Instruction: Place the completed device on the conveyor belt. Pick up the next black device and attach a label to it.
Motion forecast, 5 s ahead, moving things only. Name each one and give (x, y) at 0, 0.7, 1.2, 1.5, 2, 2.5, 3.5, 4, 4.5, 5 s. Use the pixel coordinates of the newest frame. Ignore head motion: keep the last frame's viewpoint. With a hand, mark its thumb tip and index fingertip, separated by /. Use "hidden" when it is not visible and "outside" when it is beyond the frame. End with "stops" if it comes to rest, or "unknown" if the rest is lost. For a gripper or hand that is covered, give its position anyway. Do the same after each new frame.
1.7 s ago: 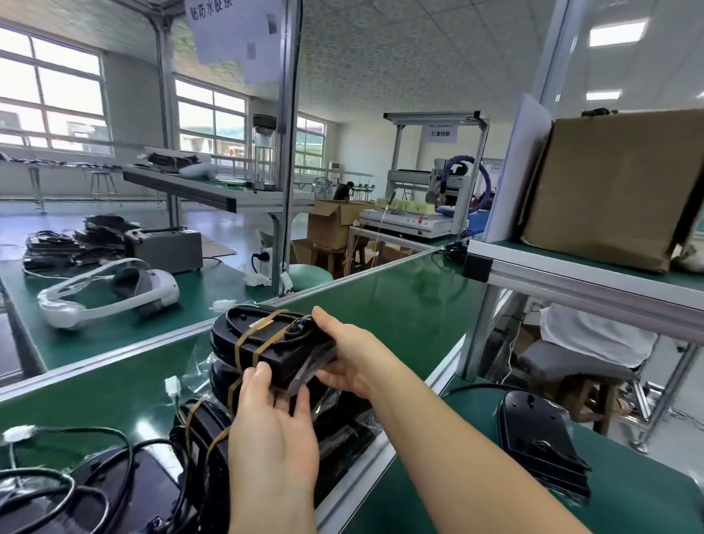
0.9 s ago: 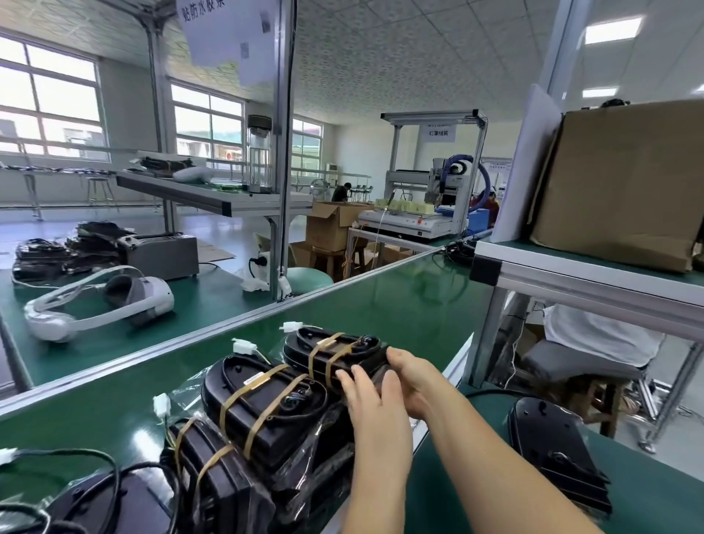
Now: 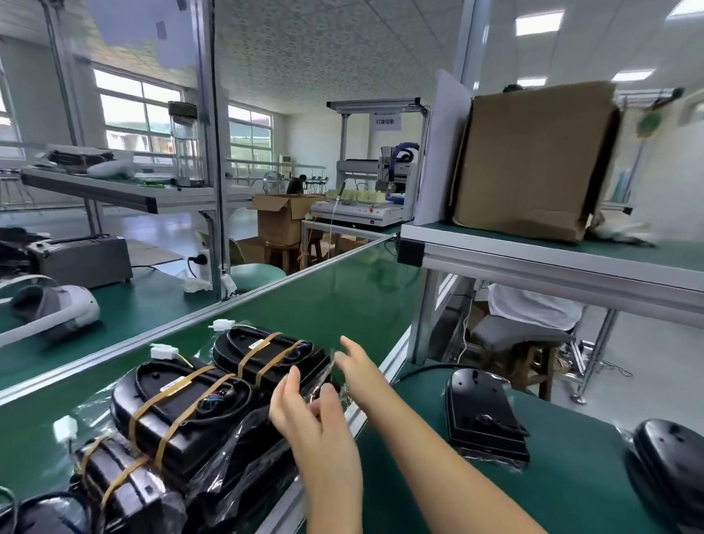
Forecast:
black device with cable and white connector: (484, 413) (494, 414) (586, 470) outside outside outside outside outside outside outside
left hand: (323, 385)/(302, 358) (471, 420)/(470, 424) (546, 453)/(532, 432) outside outside outside outside outside outside outside
right hand: (337, 352)/(338, 335) (530, 429)/(520, 435) (659, 503)/(635, 481) outside outside outside outside outside outside outside

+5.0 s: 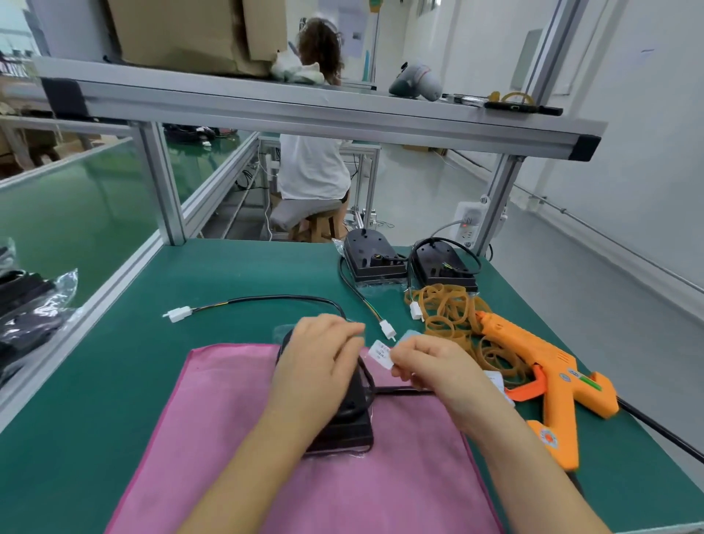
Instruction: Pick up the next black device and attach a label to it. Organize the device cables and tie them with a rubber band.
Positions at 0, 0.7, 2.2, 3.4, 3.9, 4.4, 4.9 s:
black device with cable and white connector: (330, 391) (321, 389) (321, 388) (314, 363) (322, 361) (335, 365) (334, 377)
small white label: (381, 355) (319, 357) (323, 361) (317, 337) (326, 334) (343, 337) (334, 347)
left hand: (357, 336)/(364, 336) (312, 348)/(301, 360) (314, 345)/(300, 342) (288, 368)/(287, 351) (293, 366)/(291, 347) (308, 365)/(306, 349) (320, 290)/(313, 286)
right hand: (387, 355)/(391, 369) (321, 352)/(332, 362) (354, 346)/(364, 353) (349, 372)/(345, 362) (344, 364)/(348, 358) (351, 349)/(334, 352) (348, 355)/(332, 363)

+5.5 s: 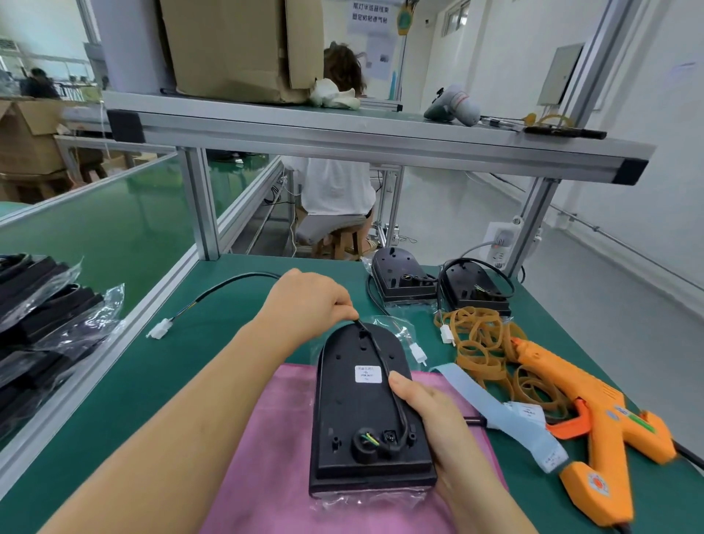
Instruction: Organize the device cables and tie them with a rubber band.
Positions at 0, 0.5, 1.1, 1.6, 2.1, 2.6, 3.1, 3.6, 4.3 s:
black device with cable and white connector: (367, 407) (374, 360) (365, 347) (359, 351) (349, 344) (338, 334) (325, 327) (332, 326) (352, 346)
small white label: (367, 374) (376, 332) (366, 319) (360, 322) (349, 317) (339, 306) (325, 300) (331, 303) (352, 321)
left hand: (360, 304)/(350, 303) (346, 319)/(331, 334) (355, 313)/(354, 338) (353, 341)/(350, 342) (339, 335)/(339, 334) (331, 323)/(334, 326) (317, 317)/(318, 317) (324, 329)/(309, 308) (338, 353)/(332, 327)
right hand: (385, 383)/(366, 388) (385, 336)/(374, 343) (378, 327)/(364, 334) (373, 328)/(357, 335) (370, 363)/(355, 353) (350, 375)/(330, 342) (369, 379)/(352, 368) (401, 351)/(400, 370) (393, 326)/(385, 301)

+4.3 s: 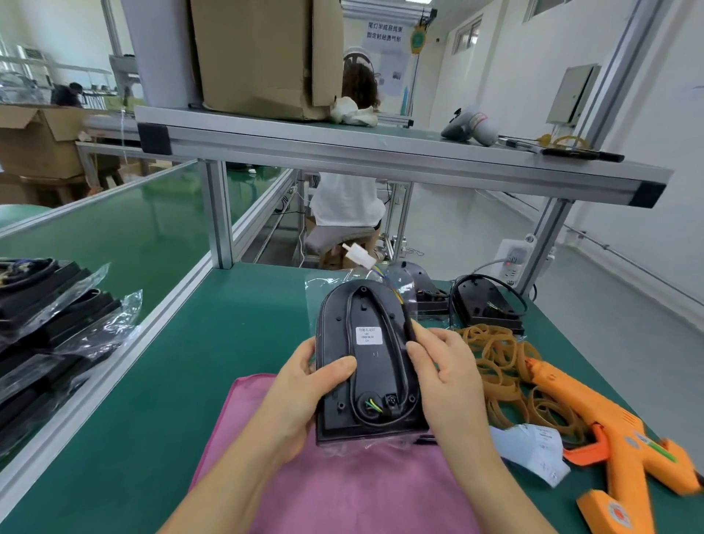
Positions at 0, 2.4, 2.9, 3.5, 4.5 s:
black device with cable and white connector: (368, 361) (368, 411) (375, 431) (379, 412) (388, 420)
small white label: (368, 336) hidden (374, 417) (378, 395) (387, 404)
tan rubber band: hidden (511, 313) (362, 290) hidden (377, 338)
left hand: (355, 368)/(348, 341) (500, 321)/(503, 323) (352, 281)/(349, 284) (349, 357)/(357, 356) (340, 335)/(342, 339)
right hand: (410, 342)/(402, 317) (515, 370)/(504, 366) (392, 415)/(379, 360) (391, 399)/(366, 366) (405, 410)/(390, 388)

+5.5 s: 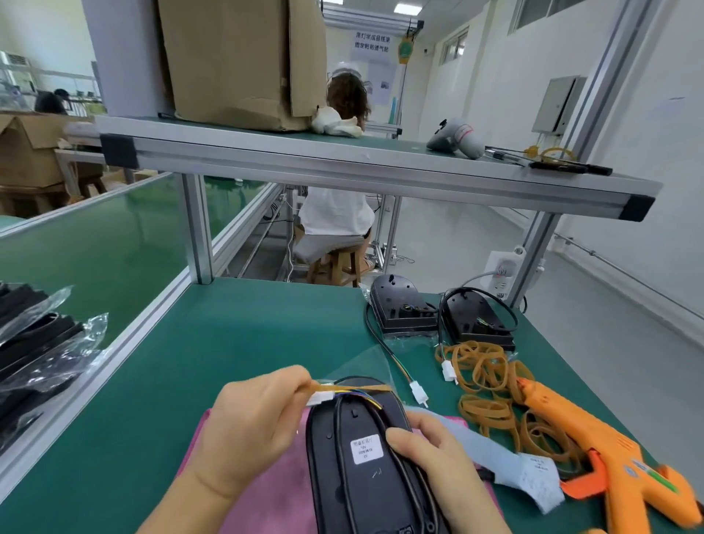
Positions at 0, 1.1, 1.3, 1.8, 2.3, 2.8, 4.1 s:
black device with cable and white connector: (368, 468) (374, 443) (370, 448) (390, 432) (386, 440) (393, 452) (368, 455)
small white label: (366, 448) (372, 409) (365, 417) (373, 415) (383, 414) (396, 422) (369, 427)
tan rubber band: (350, 388) (381, 385) (377, 385) (419, 405) (398, 406) (389, 409) (376, 412)
left hand: (311, 379)/(304, 386) (353, 426)/(334, 435) (357, 413)/(340, 418) (401, 427)/(388, 444) (384, 436)/(378, 444) (393, 418)/(346, 349) (366, 432)/(346, 377)
right hand: (385, 451)/(378, 430) (384, 403)/(390, 398) (374, 409)/(389, 398) (401, 403)/(419, 371) (402, 415)/(423, 390) (408, 412)/(428, 372) (428, 425)/(432, 432)

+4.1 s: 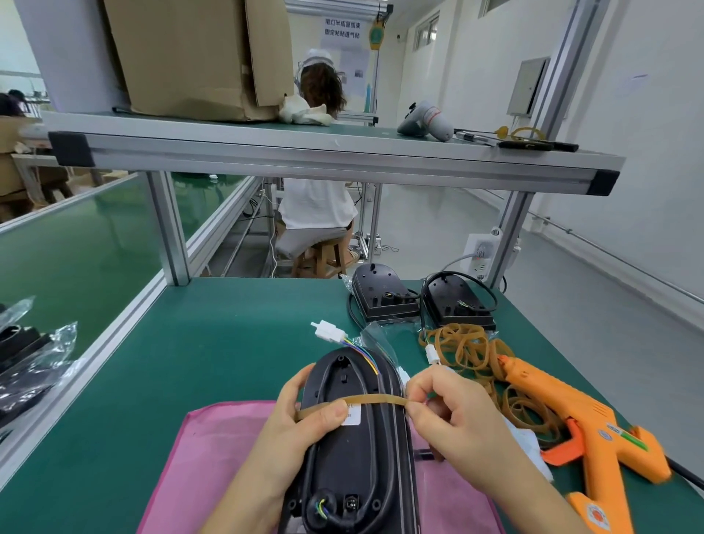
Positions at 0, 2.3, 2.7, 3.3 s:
black device with cable and white connector: (352, 443) hidden hidden (370, 424)
small white label: (351, 415) hidden hidden (376, 392)
tan rubber band: (357, 400) (358, 350) (353, 371) (370, 403)
left hand: (348, 420)/(328, 368) (334, 408)/(308, 418) (314, 413)/(317, 423) (323, 407)/(317, 417)

